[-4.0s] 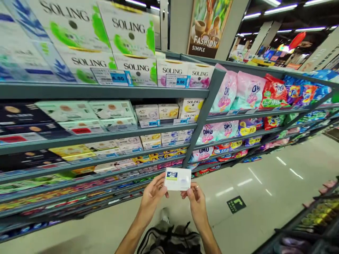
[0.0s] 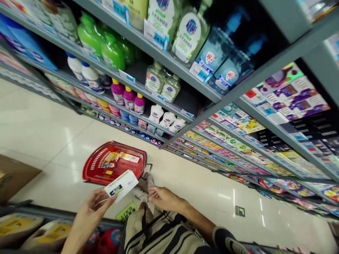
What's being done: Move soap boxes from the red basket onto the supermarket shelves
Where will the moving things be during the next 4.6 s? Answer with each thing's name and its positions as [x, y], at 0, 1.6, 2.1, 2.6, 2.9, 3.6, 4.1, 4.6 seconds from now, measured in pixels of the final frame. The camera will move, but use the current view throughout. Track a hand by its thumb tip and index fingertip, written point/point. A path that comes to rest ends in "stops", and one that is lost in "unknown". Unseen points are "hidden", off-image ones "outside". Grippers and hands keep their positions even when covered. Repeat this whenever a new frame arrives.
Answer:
white soap box with dark blue logo: [121, 186] [128, 170] [131, 167] [131, 168] [131, 168] [131, 168] [131, 168] hidden
white and yellow SOLING soap box: [129, 157] [129, 157] [129, 157] [128, 157] [128, 157] [128, 177] [166, 174] [220, 212]
left hand: [118, 195]/[109, 191] [127, 169]/[126, 169] [130, 164]/[129, 165] unknown
right hand: [150, 200]/[146, 191] [138, 171]/[138, 173] [137, 172]/[137, 173] [135, 172]/[135, 173] [135, 172]/[135, 173] [131, 164]/[129, 166] [180, 179]/[178, 172] [253, 246]/[244, 229]

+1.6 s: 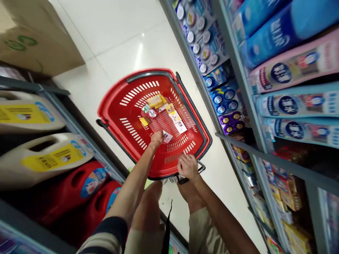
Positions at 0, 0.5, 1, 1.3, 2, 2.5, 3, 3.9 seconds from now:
white and yellow SOLING soap box: [175, 117] [175, 117] [175, 116] [176, 116] [164, 250] hidden hidden hidden
left hand: [167, 135]/[165, 133] [173, 130]/[172, 128] unknown
right hand: [180, 161]/[178, 161] [178, 161]/[177, 163] [176, 160]/[175, 162] [176, 160]/[175, 161] outside unknown

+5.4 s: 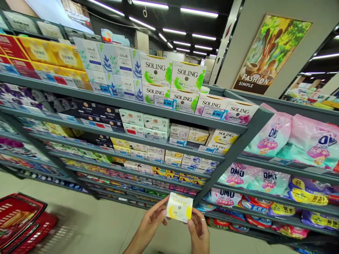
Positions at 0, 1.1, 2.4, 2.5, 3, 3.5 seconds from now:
white and yellow SOLING soap box: [180, 207] [226, 147] [159, 246] outside outside outside
left hand: [165, 210]/[170, 196] [214, 152]/[214, 139] [151, 253]/[152, 238] outside/[150, 243] outside outside
right hand: [190, 220]/[191, 210] [231, 157]/[238, 151] outside/[172, 248] outside outside outside

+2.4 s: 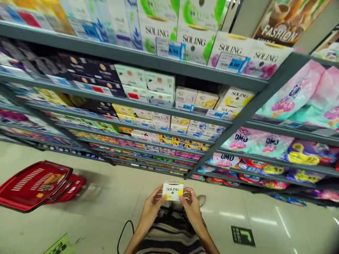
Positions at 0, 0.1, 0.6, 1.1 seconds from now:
white and yellow SOLING soap box: [173, 190] [173, 195] [161, 221] [159, 248]
left hand: [167, 194]/[166, 186] [166, 197]/[165, 189] [155, 228]/[151, 219] outside/[146, 247]
right hand: [181, 196]/[183, 192] [180, 200]/[182, 196] [173, 225]/[176, 217] outside/[173, 253]

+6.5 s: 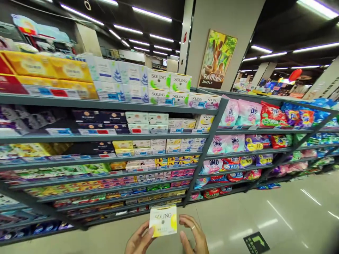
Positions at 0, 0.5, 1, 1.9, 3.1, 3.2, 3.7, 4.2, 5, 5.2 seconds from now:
white and yellow SOLING soap box: [163, 209] [209, 158] [209, 130] [209, 128] [207, 127] [206, 128] [206, 127] [206, 126] stops
right hand: [184, 231]/[181, 220] [217, 165]/[216, 158] [214, 140]/[216, 131] [210, 132]/[215, 129] [208, 131]/[213, 129] [208, 131]/[213, 129] [208, 130]/[213, 128] [207, 130]/[212, 128] [207, 127]/[212, 125] [206, 127]/[211, 125]

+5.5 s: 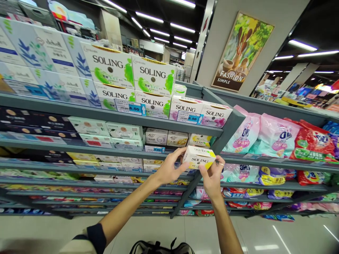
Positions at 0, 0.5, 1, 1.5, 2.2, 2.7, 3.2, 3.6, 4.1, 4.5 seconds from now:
white and yellow SOLING soap box: [199, 158] [200, 172] [200, 171] [203, 157] [202, 143] [202, 141] stops
left hand: [189, 160]/[192, 147] [196, 138]/[191, 141] [195, 136]/[193, 136] [192, 162]/[191, 151] [194, 146]/[191, 140] [195, 143]/[192, 139] [195, 145]/[191, 141] [195, 145]/[191, 146] [195, 145]/[192, 142] [195, 145]/[192, 143]
right hand: [202, 165]/[213, 159] [204, 177]/[214, 171] [204, 178]/[214, 170] [206, 165]/[218, 153] [204, 160]/[210, 147] [219, 153]/[224, 142] [215, 149]/[215, 143] [213, 148]/[214, 151] [213, 145]/[211, 146] [212, 145]/[213, 147]

